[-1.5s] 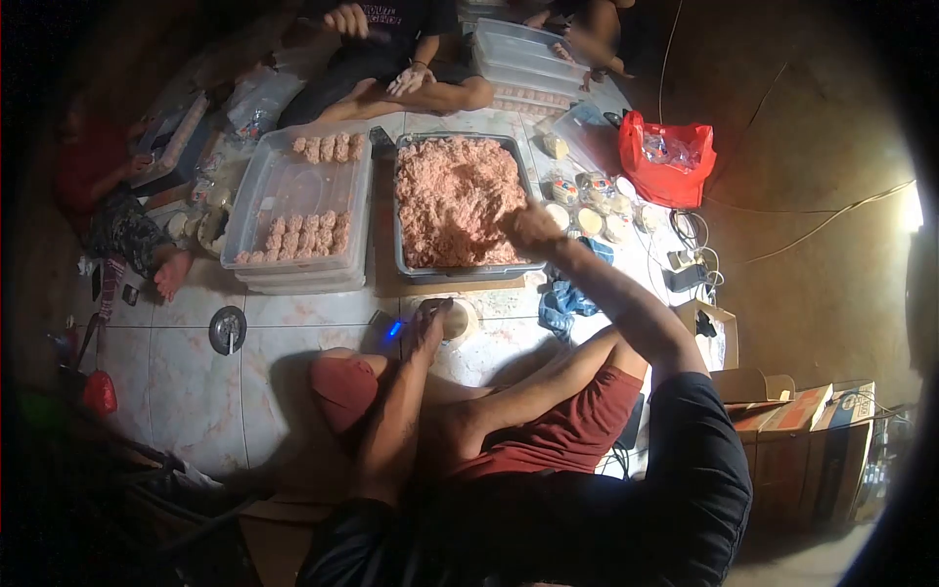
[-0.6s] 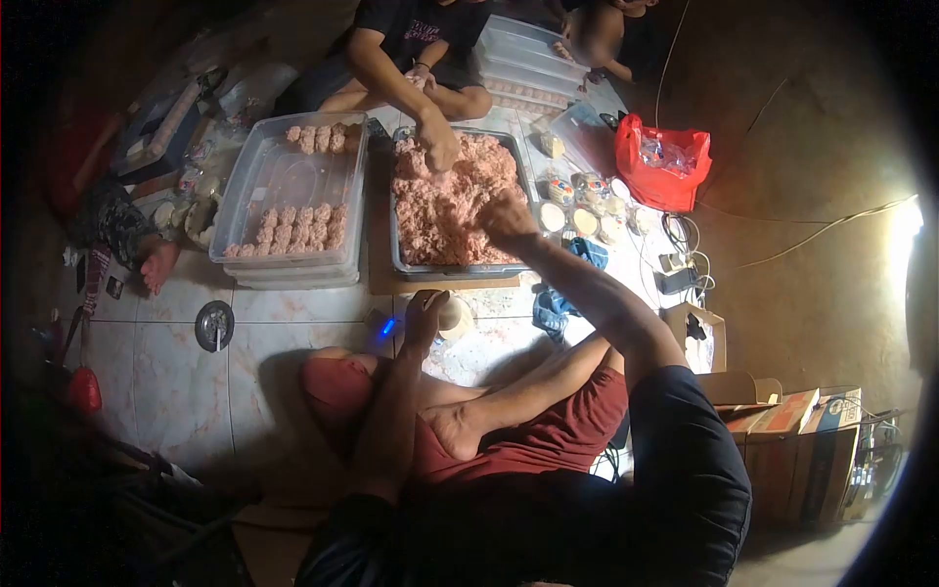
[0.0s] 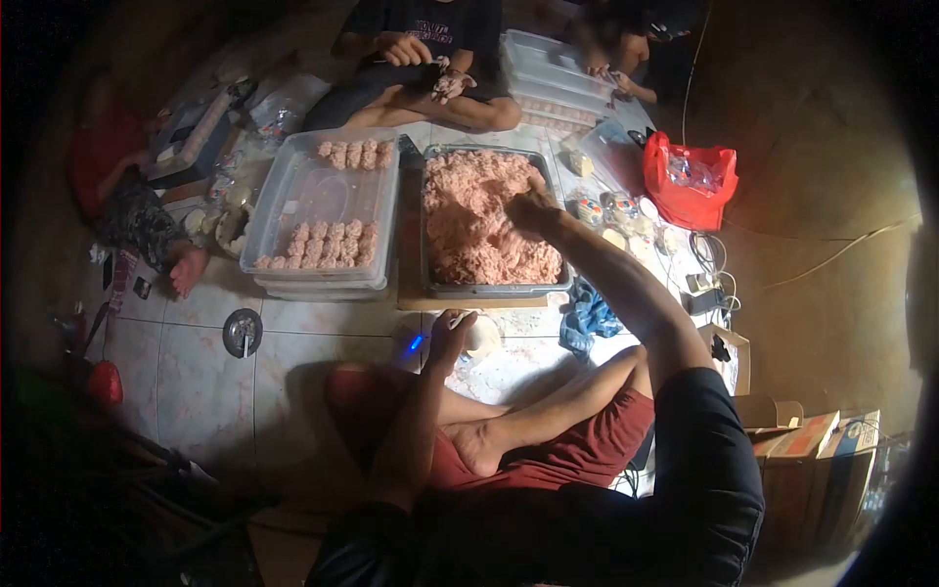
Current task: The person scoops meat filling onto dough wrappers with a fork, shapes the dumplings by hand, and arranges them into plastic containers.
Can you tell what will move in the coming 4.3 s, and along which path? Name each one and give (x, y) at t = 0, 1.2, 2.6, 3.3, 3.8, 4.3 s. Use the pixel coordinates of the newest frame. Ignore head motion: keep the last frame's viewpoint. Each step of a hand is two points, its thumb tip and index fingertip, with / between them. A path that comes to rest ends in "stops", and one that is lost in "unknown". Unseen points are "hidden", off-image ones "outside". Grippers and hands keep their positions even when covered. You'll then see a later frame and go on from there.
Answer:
metal fork: (502, 223) (546, 303) (526, 353) (531, 277) (534, 294) (517, 353)
dough wrapper with meat filling: (472, 332) (545, 286) (500, 367) (468, 381) (485, 356) (477, 360)
left hand: (475, 314)/(471, 316) (477, 268)/(534, 253) (464, 317)/(521, 341) (436, 346)/(480, 356) (447, 320)/(502, 329) (438, 320)/(495, 329)
right hand: (519, 215)/(521, 219) (557, 319)/(554, 304) (558, 359)/(540, 355) (547, 280)/(539, 276) (566, 305)/(555, 299) (549, 355)/(529, 347)

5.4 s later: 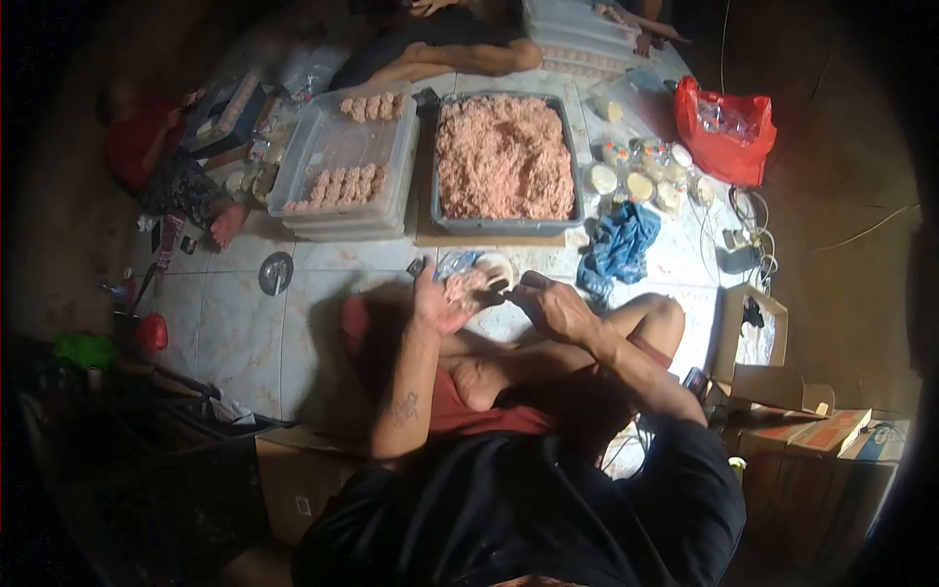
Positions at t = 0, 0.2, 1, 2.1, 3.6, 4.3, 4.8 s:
metal fork: (499, 291) (500, 289) (521, 246) (520, 277) (517, 286) (512, 284) (546, 213)
dough wrapper with meat filling: (467, 286) (473, 292) (469, 268) (466, 263) (484, 267) (487, 268) (482, 280)
left hand: (426, 257)/(485, 259) (434, 253)/(488, 263) (490, 274)/(483, 262) (509, 284)/(483, 257) (523, 286)/(502, 261) (519, 278)/(495, 264) (515, 299)/(498, 278)
right hand: (528, 301)/(515, 291) (528, 299)/(518, 292) (528, 271)/(521, 276) (529, 302)/(517, 303) (522, 316)/(511, 315) (544, 300)/(537, 290) (557, 209)/(555, 208)

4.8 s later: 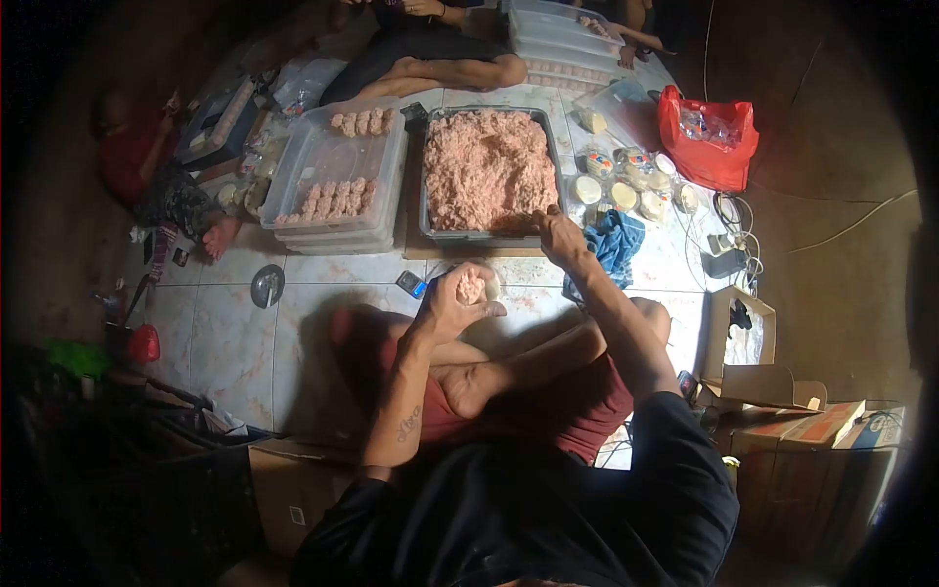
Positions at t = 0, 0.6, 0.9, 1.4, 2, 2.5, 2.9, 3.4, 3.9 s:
metal fork: (531, 223) (490, 284) (510, 218) (516, 215) (497, 264) (486, 282) (500, 272) (501, 278) (512, 282)
dough wrapper with meat filling: (469, 289) (474, 277) (434, 291) (443, 297) (453, 280) (455, 284) (449, 281) (454, 280) (443, 279)
left hand: (502, 307)/(485, 287) (487, 275)/(471, 271) (467, 293)/(447, 292) (475, 308)/(459, 290) (483, 282)/(463, 278) (485, 284)/(468, 274) (482, 288)/(466, 274) (485, 288)/(466, 278) (477, 292)/(460, 275)
right hand: (542, 220)/(540, 218) (524, 289)/(523, 288) (531, 224)/(527, 211) (537, 211)/(538, 213) (524, 277)/(525, 275) (515, 294)/(523, 295) (527, 298)/(528, 292) (524, 293)/(528, 295) (524, 289)/(530, 291)

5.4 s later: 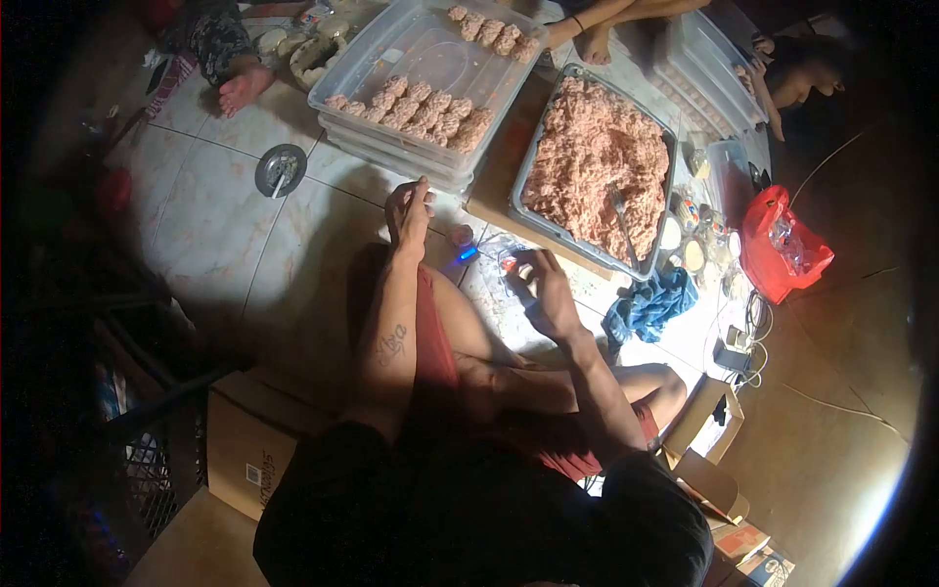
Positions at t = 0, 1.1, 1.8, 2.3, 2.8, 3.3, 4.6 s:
metal fork: (622, 220) (622, 220) (621, 226) (644, 346) (622, 363) (636, 273) (633, 365)
dough wrapper with meat filling: (461, 235) (465, 239) (538, 305) (623, 363) (625, 360) (600, 371) (593, 363)
left hand: (424, 178)/(429, 190) (481, 248)/(451, 202) (537, 292)/(527, 278) (606, 347)/(601, 322) (614, 328)/(589, 315) (584, 358)/(586, 315) (579, 353)/(576, 320)
right hand: (518, 276)/(519, 256) (584, 248)/(586, 242) (635, 228)/(637, 225) (653, 366)/(653, 359) (632, 382)/(635, 378) (651, 285)/(646, 269) (628, 383)/(635, 377)

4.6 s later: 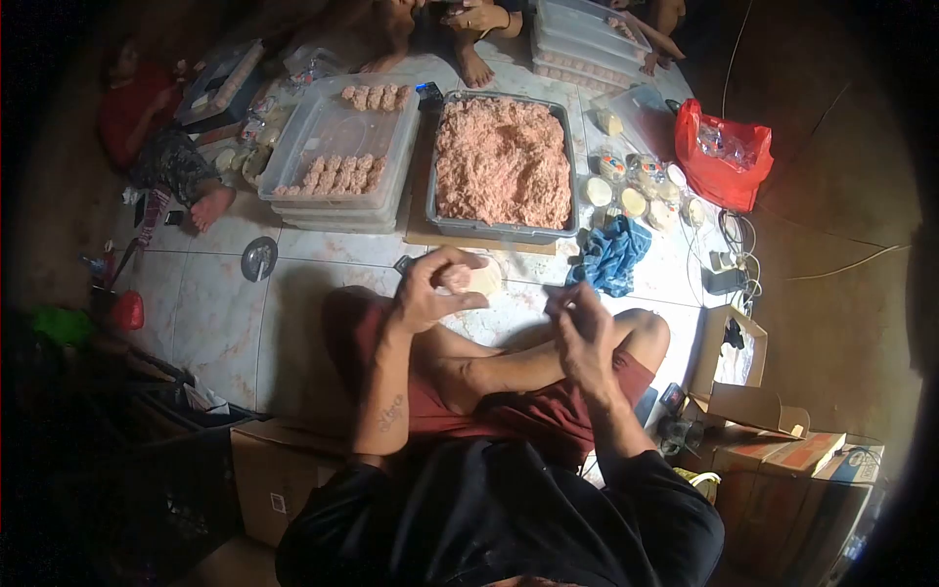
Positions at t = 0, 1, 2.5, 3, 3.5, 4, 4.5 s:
metal fork: (533, 285) hidden (531, 195) (482, 159) (491, 176) (502, 161) (504, 167)
left hand: (488, 297)/(473, 271) (435, 247)/(426, 250) (473, 278)/(472, 268) (468, 270)/(464, 269) (475, 270)/(472, 269) (472, 259)/(466, 261) (473, 262)/(467, 258)
right hand: (551, 310)/(552, 300) (291, 160)/(289, 152) (554, 202)/(558, 198) (504, 158)/(505, 157) (507, 166)/(508, 168) (522, 159)/(518, 156) (519, 159)/(522, 165)

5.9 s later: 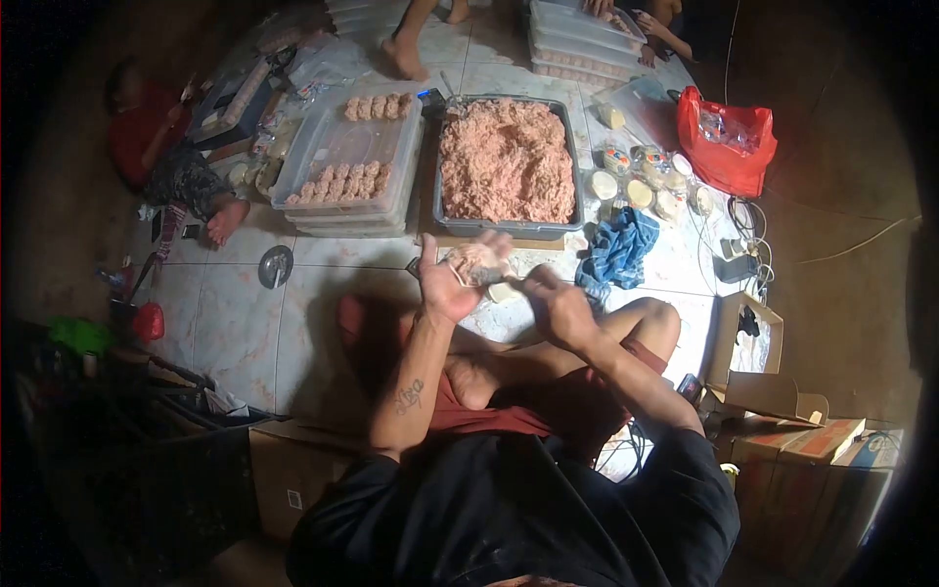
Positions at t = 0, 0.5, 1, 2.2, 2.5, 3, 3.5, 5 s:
metal fork: (499, 277) (501, 273) (518, 256) (545, 199) (515, 208) (545, 180) (533, 206) (508, 239)
dough wrapper with meat filling: (471, 264) (475, 272) (469, 274) (483, 247) (494, 228) (514, 206) (495, 228) (480, 246)
left hand: (417, 234)/(480, 227) (430, 234)/(495, 241) (432, 240)/(480, 233) (476, 220)/(505, 216) (483, 203)/(509, 197) (491, 164)/(533, 183) (490, 198)/(492, 187) (443, 206)/(500, 218)
right hand: (537, 298)/(516, 282) (544, 288)/(523, 277) (550, 283)/(549, 277) (560, 219)/(557, 217) (547, 232)/(543, 228) (571, 196)/(570, 193) (552, 219)/(550, 215) (542, 258)/(523, 239)

